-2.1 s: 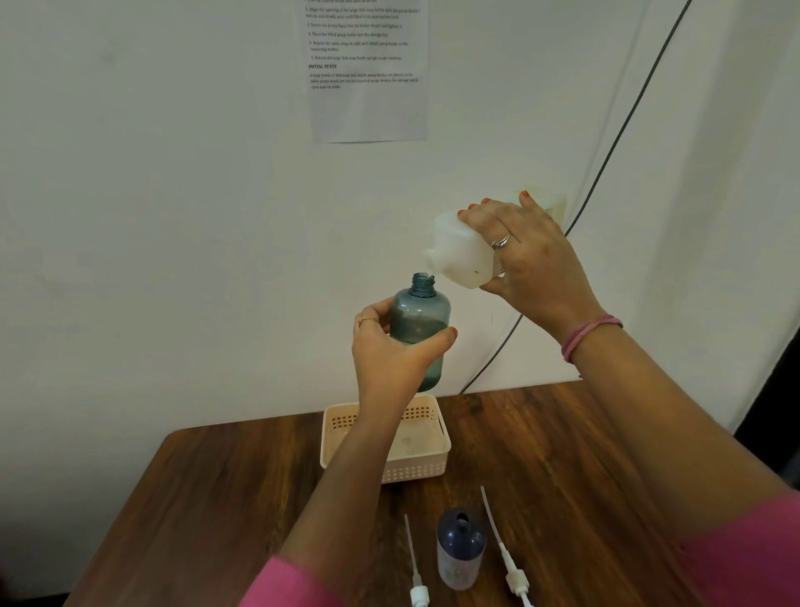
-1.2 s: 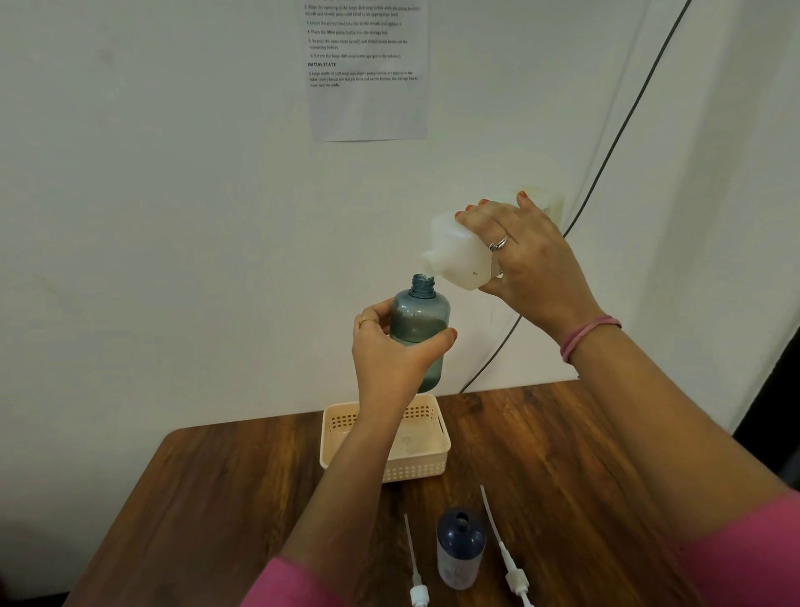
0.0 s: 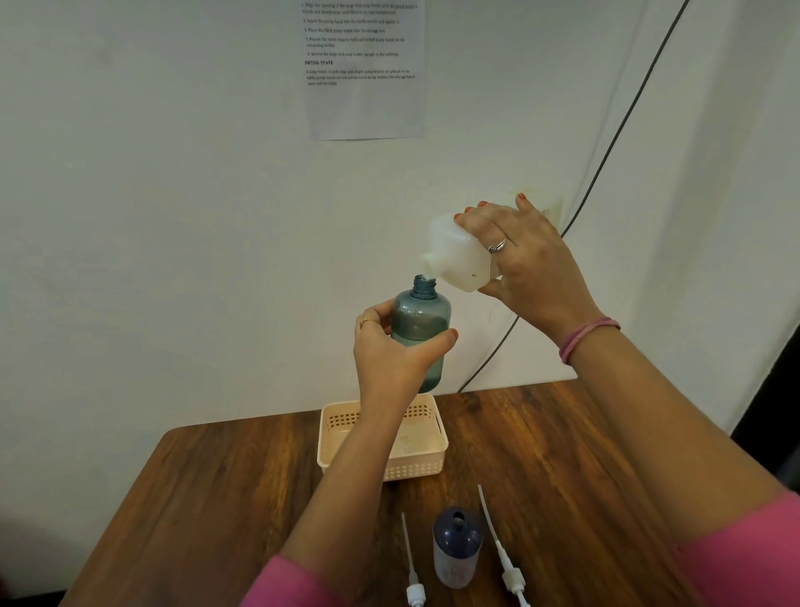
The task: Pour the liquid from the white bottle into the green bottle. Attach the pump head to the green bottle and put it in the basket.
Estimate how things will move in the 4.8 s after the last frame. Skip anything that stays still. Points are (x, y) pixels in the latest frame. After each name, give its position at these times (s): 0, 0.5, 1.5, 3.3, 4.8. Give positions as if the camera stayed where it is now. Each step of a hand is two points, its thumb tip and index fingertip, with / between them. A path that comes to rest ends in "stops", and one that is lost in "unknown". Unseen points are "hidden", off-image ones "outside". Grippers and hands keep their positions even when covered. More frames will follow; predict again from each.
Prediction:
green translucent bottle: (420, 332) (426, 336) (413, 428) (385, 544) (348, 556)
white square bottle: (482, 245) (483, 264) (526, 392) (564, 529) (546, 527)
left hand: (457, 335)/(401, 298) (463, 339)/(405, 302) (442, 440)/(395, 398) (412, 568)/(371, 520) (355, 604)/(319, 554)
right hand: (477, 276)/(466, 215) (478, 298)/(478, 230) (506, 392)/(540, 363) (553, 546)/(620, 531) outside/(413, 586)

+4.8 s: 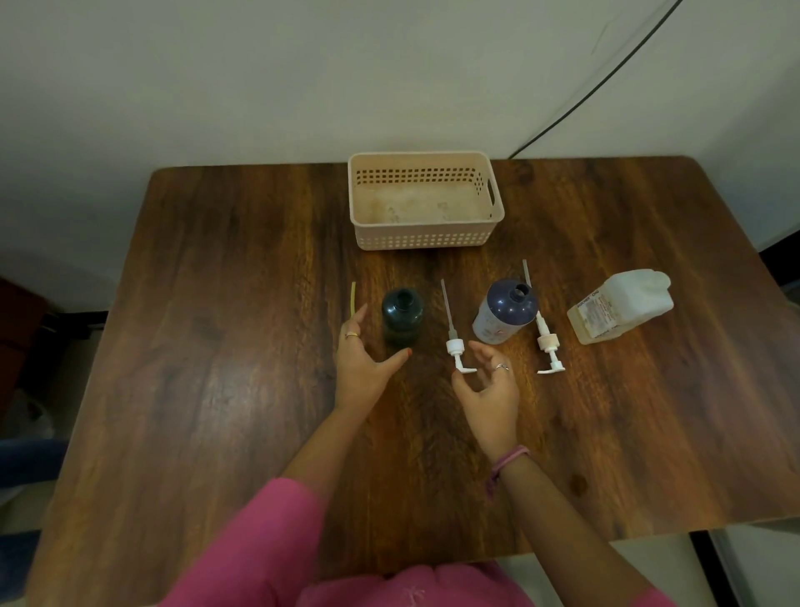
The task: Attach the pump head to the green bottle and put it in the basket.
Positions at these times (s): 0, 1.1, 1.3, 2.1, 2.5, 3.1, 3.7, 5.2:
green translucent bottle: (402, 317) (402, 317) (402, 317) (402, 311) (401, 313) (398, 314) (404, 304) (445, 286)
green pump head with yellow tube: (352, 310) (358, 362) (362, 360) (437, 222) (416, 275) (411, 291) (408, 276) (451, 208)
left hand: (406, 352)/(365, 309) (364, 374)/(345, 370) (343, 359)/(335, 359) (423, 334)/(393, 288) (417, 335)/(396, 292) (418, 334)/(395, 292) (430, 329)/(397, 287) (474, 303)/(433, 249)
right hand: (453, 373)/(466, 343) (372, 373)/(344, 347) (353, 364)/(331, 335) (423, 232)/(426, 216) (400, 287)/(405, 268) (394, 308)/(410, 288) (403, 308)/(406, 257) (447, 255)/(445, 204)

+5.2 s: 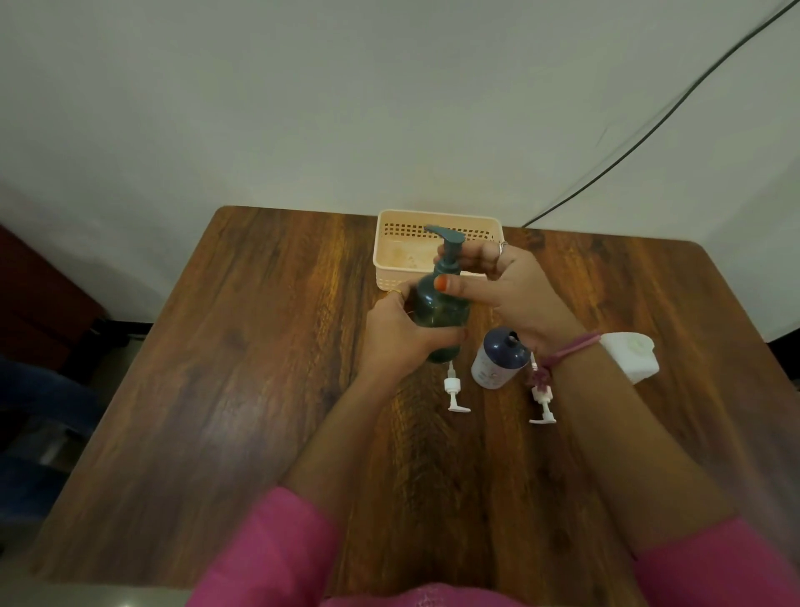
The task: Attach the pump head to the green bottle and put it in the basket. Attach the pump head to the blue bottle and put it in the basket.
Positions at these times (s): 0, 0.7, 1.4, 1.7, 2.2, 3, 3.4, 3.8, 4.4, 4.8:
green translucent bottle: (438, 315) (437, 316) (425, 312) (426, 301) (429, 227) (408, 245) stops
green pump head with yellow tube: (448, 253) (450, 251) (447, 262) (440, 255) (442, 180) (416, 217) stops
white pump head: (451, 383) (451, 383) (451, 383) (451, 383) (451, 383) (451, 383) (451, 383) (450, 381) (486, 380) (587, 283)
left hand: (461, 333)/(432, 286) (462, 330)/(427, 285) (453, 328)/(419, 287) (438, 315)/(414, 277) (432, 298)/(390, 259) (414, 334)/(407, 317) (424, 345)/(421, 323) (430, 370)/(429, 351) (427, 372)/(421, 347) (519, 384)/(485, 330)
right hand: (438, 287)/(443, 249) (442, 276)/(436, 251) (420, 281)/(427, 260) (404, 310)/(437, 272) (410, 225)/(439, 203) (396, 249)/(421, 233) (454, 247)/(463, 232) (466, 388)/(438, 370) (485, 375)/(476, 360) (598, 281)/(586, 269)

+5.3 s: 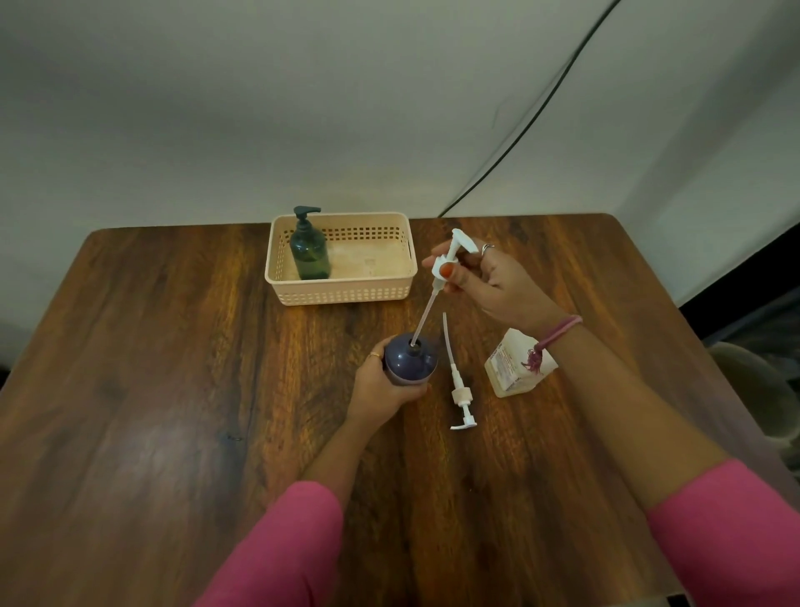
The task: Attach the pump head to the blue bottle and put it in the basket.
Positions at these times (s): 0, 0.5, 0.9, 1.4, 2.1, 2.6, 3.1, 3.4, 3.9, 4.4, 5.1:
blue bottle with white label: (410, 362) (407, 347) (399, 329) (371, 315) (355, 311) (366, 315) (370, 325) (353, 320) (352, 311) (382, 227) (379, 249)
white pump head: (442, 269) (424, 280) (413, 251) (378, 250) (357, 244) (372, 250) (368, 261) (361, 258) (353, 254) (386, 171) (378, 220)
left hand: (429, 391)/(402, 342) (429, 372)/(400, 317) (421, 360)/(387, 294) (395, 345)/(354, 270) (377, 337)/(334, 262) (388, 345)/(349, 271) (387, 358)/(353, 284) (380, 350)/(336, 278) (370, 327)/(336, 272) (367, 304)/(328, 259) (350, 333)/(345, 314)
right hand: (444, 268)/(432, 257) (429, 279)/(415, 259) (422, 259)/(405, 233) (374, 273)/(386, 230) (324, 277)/(339, 220) (332, 273)/(341, 248) (355, 288)/(338, 253) (344, 280)/(343, 244) (321, 328)/(374, 255) (357, 225)/(393, 187) (364, 252)/(389, 222)

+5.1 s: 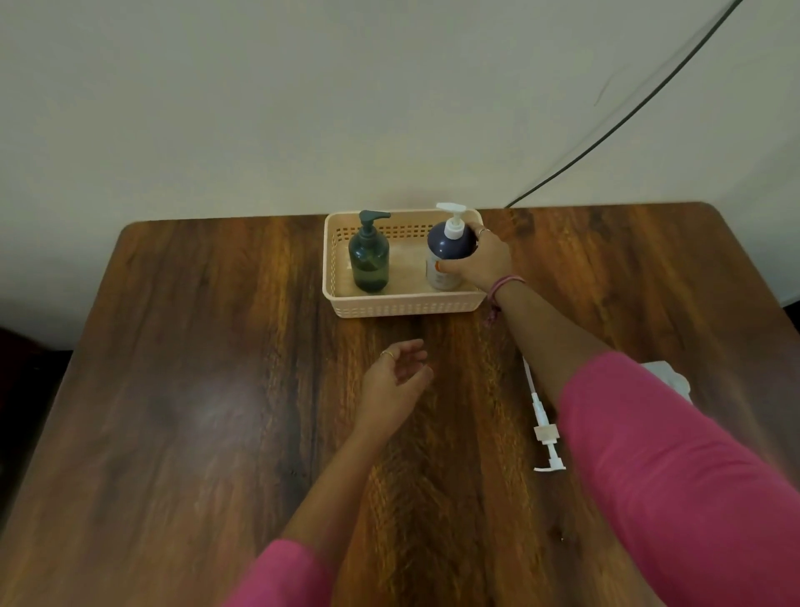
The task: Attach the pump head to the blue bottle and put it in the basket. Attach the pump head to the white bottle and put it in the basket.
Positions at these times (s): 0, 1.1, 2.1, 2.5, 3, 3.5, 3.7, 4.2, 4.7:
white square bottle: (662, 383) (662, 383) (646, 409) (634, 399) (638, 397) (669, 400) (663, 407) (634, 431) (574, 436)
white pump head with beige collar: (545, 432) (548, 431) outside outside (741, 354) (742, 366) (746, 364) (742, 390) (663, 396)
left hand: (429, 369)/(422, 343) (469, 462)/(473, 433) (665, 449)/(596, 378) (667, 431)/(617, 365) (673, 426)/(623, 366) (710, 429)/(659, 361) (713, 435)/(648, 359) (683, 457)/(612, 372) (625, 466)/(552, 372)
right hand: (437, 263)/(464, 224) (551, 458)/(528, 430) outside outside (749, 357)/(721, 326) (745, 376)/(712, 347) (753, 379)/(716, 343) (734, 417)/(693, 365) (645, 438)/(614, 367)

